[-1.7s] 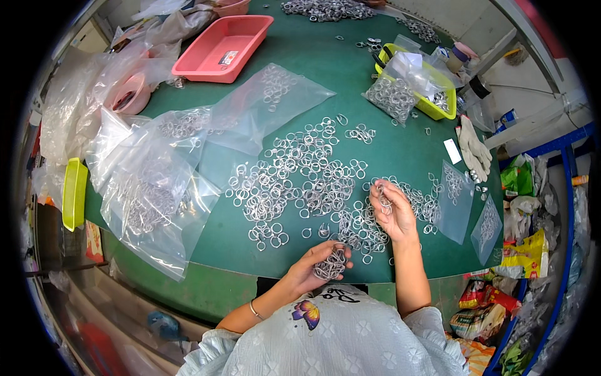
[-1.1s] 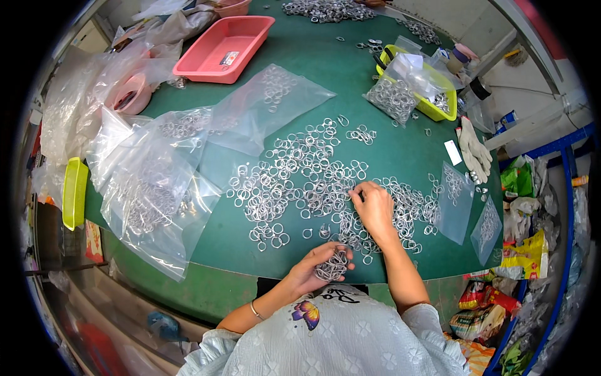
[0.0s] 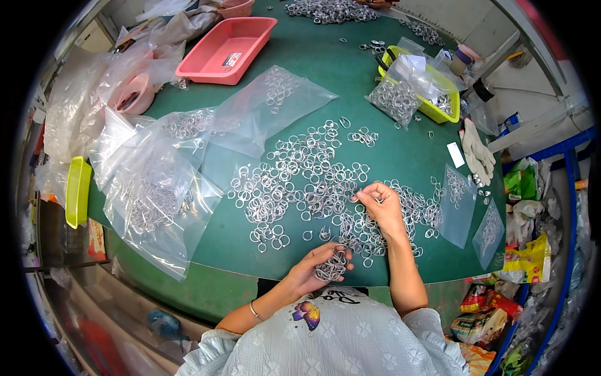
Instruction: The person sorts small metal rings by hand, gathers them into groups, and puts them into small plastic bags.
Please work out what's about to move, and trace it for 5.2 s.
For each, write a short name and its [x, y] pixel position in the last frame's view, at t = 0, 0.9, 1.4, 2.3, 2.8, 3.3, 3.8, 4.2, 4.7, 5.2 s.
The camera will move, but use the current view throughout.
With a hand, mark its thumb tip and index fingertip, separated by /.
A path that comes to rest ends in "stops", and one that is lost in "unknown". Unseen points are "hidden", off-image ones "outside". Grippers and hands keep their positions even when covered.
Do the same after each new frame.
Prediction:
large handful of silver rings: [331, 266] [347, 251] [348, 255] [326, 278] [323, 266] [319, 268] [315, 269] [312, 270] [205, 253] [155, 214]
small handful of silver rings: [377, 199] [385, 199] [381, 203] [372, 210] [344, 247] hidden hidden hidden hidden hidden
left hand: [328, 250]/[341, 249] [343, 233]/[353, 234] [345, 236]/[355, 237] [321, 257]/[331, 255] [315, 243]/[325, 235] [316, 238]/[331, 229] [316, 253]/[326, 232] [298, 254]/[308, 235] [190, 242]/[193, 235] [161, 209]/[153, 209]
right hand: [359, 194]/[360, 195] [369, 188]/[369, 187] [363, 193]/[362, 190] [375, 183]/[356, 191] [376, 229]/[341, 230] [311, 263]/[313, 240] [303, 272]/[308, 239] [318, 269]/[318, 243] [327, 257]/[323, 246] [323, 258]/[319, 249]

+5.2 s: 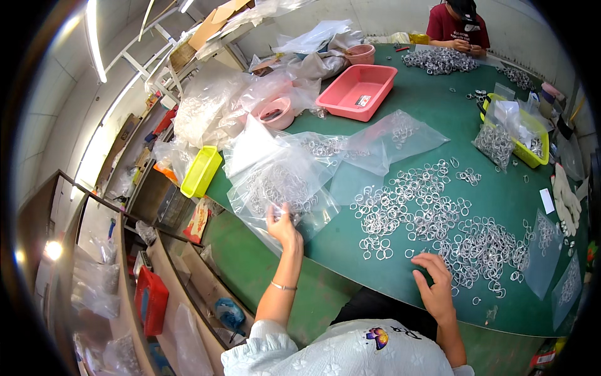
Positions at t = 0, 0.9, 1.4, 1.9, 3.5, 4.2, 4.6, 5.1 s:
large handful of silver rings: [280, 205] [299, 205] stops
loose pile of silver rings: [434, 214] [436, 222] [441, 220] [438, 219] [444, 224] [440, 231] [440, 228] [441, 223]
left hand: [286, 203]/[278, 202] [379, 241]/[381, 224] [408, 244]/[414, 225] [440, 288]/[460, 272] [515, 237]/[526, 229] [459, 177]/[457, 162] [455, 184]/[456, 169] [438, 245]/[454, 234]
right hand: [417, 273]/[416, 263] [480, 269]/[502, 255] [404, 272]/[415, 250] [478, 263]/[497, 243] [518, 253]/[532, 241] [488, 190]/[492, 177] [480, 191]/[484, 178] [464, 269]/[471, 237]

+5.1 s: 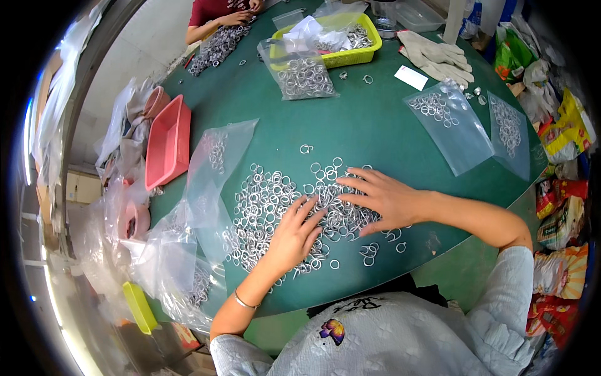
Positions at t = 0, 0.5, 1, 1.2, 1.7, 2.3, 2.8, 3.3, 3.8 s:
loose pile of silver rings: [300, 214] [296, 219] [291, 222] [289, 223] [280, 237] stops
bunch of silver rings: hidden hidden hidden hidden [387, 200] [389, 224] [367, 253] [351, 252] [351, 256]
left hand: [319, 230]/[324, 210] [339, 248]/[336, 218] [291, 256]/[292, 236] [292, 257]/[284, 237] [298, 275]/[284, 257] [345, 275]/[338, 248] [357, 260]/[359, 253] [343, 257]/[351, 253] [343, 258]/[351, 251]
right hand: [363, 230]/[344, 197] [367, 252]/[351, 230] [365, 203]/[354, 180] [342, 236]/[323, 213] [387, 208]/[389, 200] [392, 224]/[385, 209] [375, 242]/[371, 230] [362, 253]/[352, 232] [359, 253]/[355, 253]

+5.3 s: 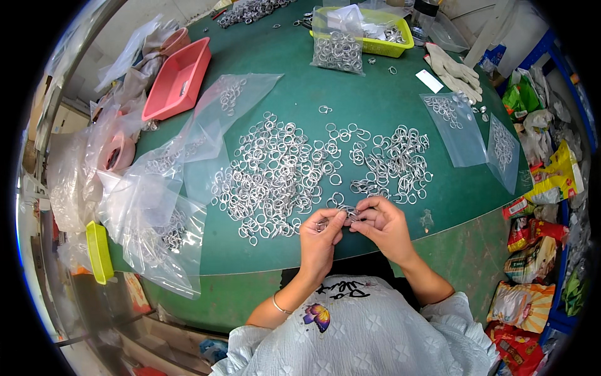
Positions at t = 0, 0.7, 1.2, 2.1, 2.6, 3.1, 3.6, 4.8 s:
bunch of silver rings: [347, 215] [350, 214] [356, 218] [357, 221] [360, 218] [340, 246] [327, 249] [338, 246]
left hand: [341, 213]/[343, 211] [331, 209]/[342, 206] [311, 202]/[323, 195] [268, 183]/[270, 179] [233, 113]/[244, 109] [345, 227]/[360, 224] [345, 240]/[347, 222] [347, 238]/[355, 220]
right hand: [355, 226]/[358, 207] [363, 218]/[362, 193] [359, 213]/[350, 202] [359, 214]/[351, 209] [363, 211]/[356, 204] [374, 203]/[373, 190] [399, 174]/[403, 161] [377, 178]/[381, 165]

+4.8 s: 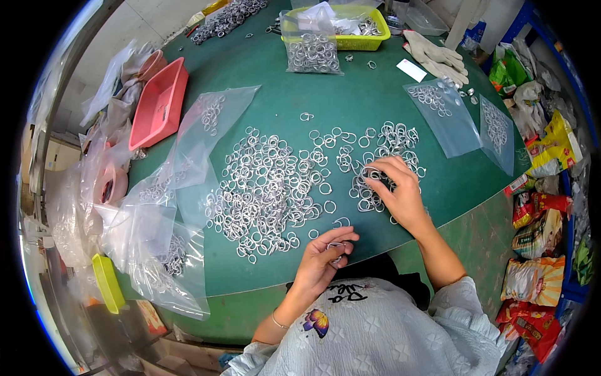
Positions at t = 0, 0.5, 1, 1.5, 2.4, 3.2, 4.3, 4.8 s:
bunch of silver rings: [336, 255] [337, 256] [336, 254] [346, 244] [345, 252] [339, 246] [352, 246] [351, 255]
left hand: [344, 246]/[350, 227] [343, 237]/[355, 233] [344, 240]/[353, 227] [341, 217]/[363, 217] [350, 232]/[363, 227] [334, 220]/[347, 231] [348, 219]/[368, 219] [362, 241]/[366, 242]
right hand: [368, 181]/[370, 167] [367, 187]/[370, 174] [387, 174]/[389, 171] [376, 204]/[375, 197] [382, 179]/[381, 171] [376, 178]/[385, 152] [381, 219]/[379, 211] [413, 162]/[414, 159]

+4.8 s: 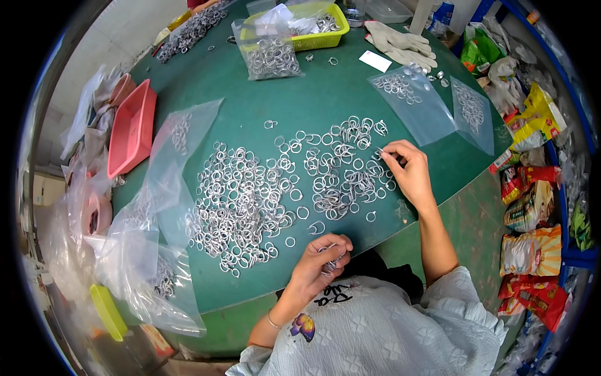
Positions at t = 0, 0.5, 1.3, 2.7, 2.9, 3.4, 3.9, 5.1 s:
bunch of silver rings: [330, 259] [333, 260] [335, 258] [338, 248] [338, 254] [339, 245] [340, 258] [340, 254]
left hand: [339, 244]/[343, 244] [332, 236]/[344, 251] [341, 239]/[351, 235] [343, 227]/[353, 221] [339, 237]/[348, 230] [335, 229]/[349, 219] [338, 239]/[355, 238] [335, 235]/[353, 232]
right hand: [384, 157]/[385, 153] [383, 161]/[381, 159] [386, 167]/[391, 161] [366, 212]/[365, 207] [375, 178]/[375, 168] [366, 215]/[362, 205] [380, 165]/[381, 158] [381, 170]/[386, 165]

